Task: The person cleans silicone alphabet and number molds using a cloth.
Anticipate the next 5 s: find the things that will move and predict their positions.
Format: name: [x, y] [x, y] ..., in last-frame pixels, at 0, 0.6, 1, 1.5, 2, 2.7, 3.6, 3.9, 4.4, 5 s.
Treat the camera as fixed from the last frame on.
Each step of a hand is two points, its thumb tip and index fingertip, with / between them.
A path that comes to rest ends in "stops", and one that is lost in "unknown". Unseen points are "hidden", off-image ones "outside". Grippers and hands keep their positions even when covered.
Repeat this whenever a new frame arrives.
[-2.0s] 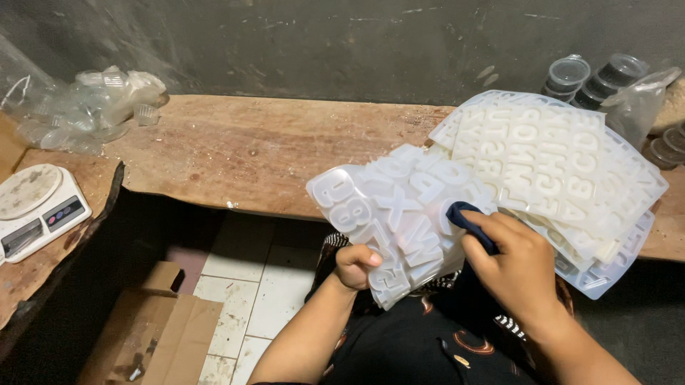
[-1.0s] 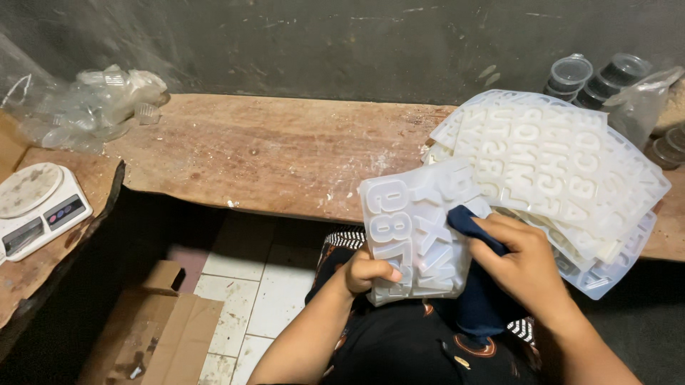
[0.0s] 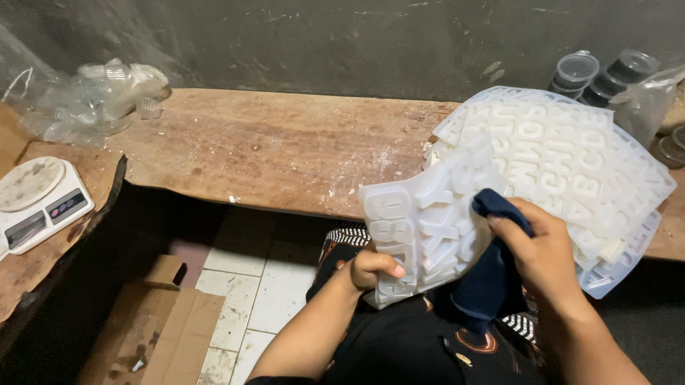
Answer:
translucent silicone alphabet and number mold: [430, 221] [426, 229] [423, 227] [418, 210] [426, 217] [431, 217] [415, 212] [425, 221] [436, 215] [451, 197]
navy blue cloth: [490, 260] [484, 263] [490, 264] [475, 263] [441, 257] [455, 255] [486, 252] [495, 246] [525, 227] [535, 155]
left hand: [397, 272]/[416, 251] [399, 269]/[419, 253] [393, 264]/[416, 245] [390, 247]/[403, 216] [399, 255]/[412, 225] [418, 261]/[425, 250] [391, 257]/[398, 248] [390, 266]/[401, 246] [322, 196]/[386, 200] [394, 194]/[396, 150]
right hand: [492, 224]/[485, 220] [481, 218]/[470, 200] [489, 213]/[475, 196] [462, 225]/[457, 210] [425, 250]/[420, 230] [438, 225]/[434, 211] [485, 208]/[480, 193] [480, 202]/[485, 176] [520, 201]/[522, 174] [519, 135]/[508, 100]

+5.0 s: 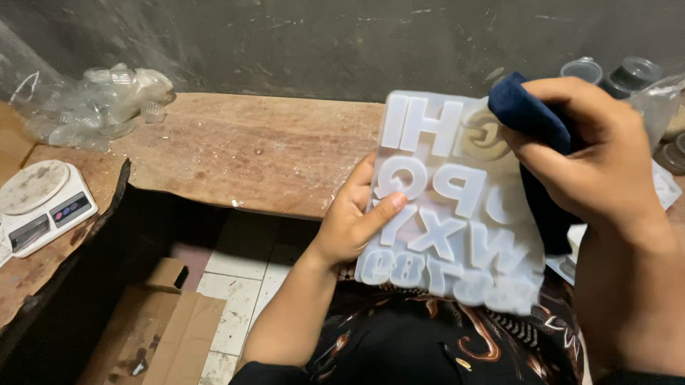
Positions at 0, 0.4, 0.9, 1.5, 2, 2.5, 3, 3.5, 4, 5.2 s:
translucent silicone alphabet and number mold: [455, 201] [428, 207] [409, 214] [411, 213] [415, 220] [420, 223] [415, 223] [415, 225] stops
navy blue cloth: [539, 160] [487, 185] [464, 254] [431, 231] [443, 212] [446, 205] [428, 230] [428, 236] [447, 226] [471, 257]
left hand: [398, 198]/[401, 154] [396, 205]/[396, 177] [394, 212]/[385, 172] [392, 221]/[398, 184] [398, 225]/[407, 185] [406, 232]/[406, 185] [400, 229]/[403, 185] [400, 232]/[403, 188] stops
right hand: [524, 140]/[513, 105] [481, 159]/[460, 137] [453, 223]/[447, 202] [417, 246]/[404, 222] [436, 239]/[424, 206] [445, 227]/[429, 203] [424, 250]/[411, 228] [428, 254]/[410, 230] [441, 248]/[423, 218] [458, 216]/[451, 216]

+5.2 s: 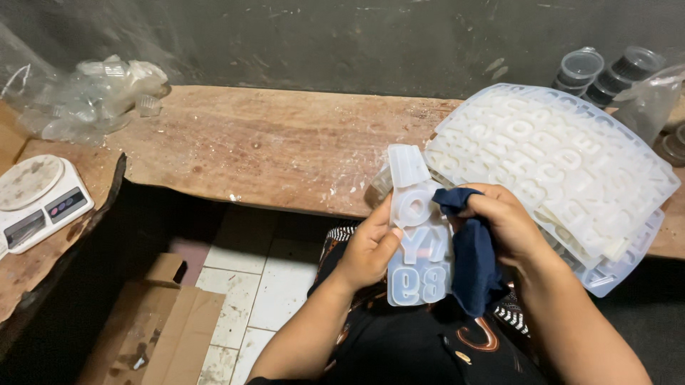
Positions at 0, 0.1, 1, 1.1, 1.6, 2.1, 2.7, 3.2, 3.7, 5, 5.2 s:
translucent silicone alphabet and number mold: [420, 225] [419, 224] [401, 219] [400, 219] [404, 219] [409, 218] [414, 217] [416, 214] [415, 218] [387, 224] [405, 257]
navy blue cloth: [472, 253] [472, 256] [429, 257] [424, 253] [430, 230] [448, 266] [427, 244] [420, 262] [428, 246] [468, 278] [481, 289]
left hand: [402, 230]/[402, 187] [400, 229]/[398, 185] [386, 218]/[380, 173] [383, 220]/[375, 172] [391, 222]/[374, 175] [388, 221]/[369, 175] [396, 222]/[369, 171] [392, 220]/[361, 166] [393, 224]/[364, 168] [352, 224]/[368, 186] [337, 195]/[378, 194]
right hand: [459, 212]/[452, 212] [461, 215]/[453, 213] [417, 234]/[408, 199] [415, 244]/[406, 210] [417, 253]/[416, 228] [468, 244]/[451, 242] [423, 267]/[423, 230] [416, 286]/[406, 258] [422, 266]/[423, 238] [462, 215]/[449, 220] [459, 241]/[454, 213]

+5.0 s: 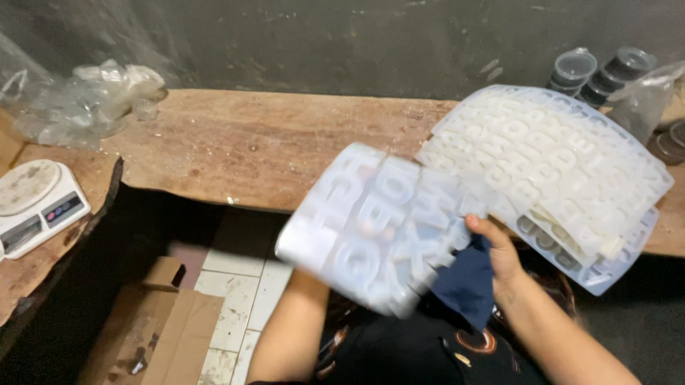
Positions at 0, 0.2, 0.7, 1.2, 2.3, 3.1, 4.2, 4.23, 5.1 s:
translucent silicone alphabet and number mold: [385, 227] [403, 259] [425, 203] [414, 211] [413, 221] [417, 229] [438, 219] [437, 219] [418, 226]
navy blue cloth: [467, 280] [479, 291] [504, 248] [480, 236] [429, 240] [474, 251] [513, 249] [512, 246] [479, 261]
left hand: [351, 227]/[367, 189] [335, 198]/[376, 197] [377, 204]/[392, 187] [399, 214]/[404, 192] [400, 239]/[413, 211] [401, 240]/[412, 209] [409, 213]/[396, 182] [408, 213]/[396, 183] [402, 226]/[389, 190]
right hand: [460, 217]/[447, 222] [457, 243]/[452, 215] [480, 196]/[489, 188] [471, 207]/[478, 170] [422, 228]/[407, 211] [458, 210]/[445, 203] [519, 181]/[520, 164] [523, 180]/[530, 160] [476, 214]/[467, 200]

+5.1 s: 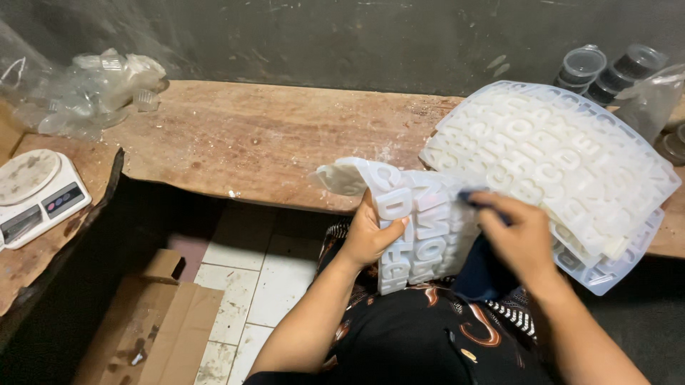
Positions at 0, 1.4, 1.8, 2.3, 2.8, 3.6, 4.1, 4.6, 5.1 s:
translucent silicone alphabet and number mold: [421, 221] [429, 215] [428, 209] [428, 212] [429, 204] [429, 194] [428, 204] [457, 196] [447, 197]
navy blue cloth: [482, 257] [501, 239] [472, 223] [487, 259] [466, 240] [433, 268] [510, 256] [528, 255] [538, 244]
left hand: [404, 221]/[392, 185] [395, 213]/[411, 197] [409, 223]/[416, 205] [420, 231]/[422, 226] [427, 235]/[425, 233] [423, 242]/[425, 240] [416, 243]/[423, 234] [407, 240]/[410, 216] [405, 212]/[414, 195]
right hand: [480, 210]/[471, 195] [502, 210]/[494, 192] [461, 227]/[458, 214] [489, 214]/[488, 199] [457, 229]/[452, 210] [431, 236]/[419, 213] [538, 204]/[509, 185] [519, 206]/[513, 184] [557, 188]/[567, 161]

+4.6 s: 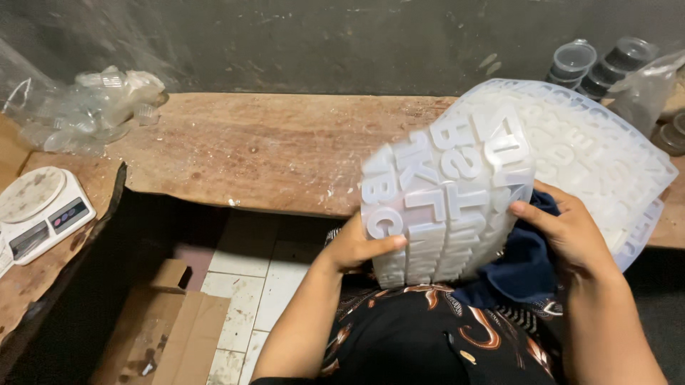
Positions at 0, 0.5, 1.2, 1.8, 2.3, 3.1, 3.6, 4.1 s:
translucent silicone alphabet and number mold: [449, 198] [439, 199] [432, 212] [434, 212] [435, 211] [432, 207] [422, 233] [431, 230]
navy blue cloth: [522, 255] [532, 243] [452, 222] [437, 215] [438, 227] [487, 249] [453, 257] [464, 267]
left hand: [401, 244]/[405, 220] [398, 216]/[407, 199] [413, 225]/[422, 217] [419, 225]/[427, 224] [416, 232]/[425, 229] [406, 236]/[416, 227] [414, 250]/[418, 248] [426, 254]/[430, 255]
right hand: [510, 206]/[504, 184] [547, 186]/[556, 159] [448, 222]/[438, 203] [435, 231]/[426, 217] [442, 243]/[424, 232] [485, 212]/[478, 190] [435, 227]/[438, 221] [447, 225]/[439, 217]

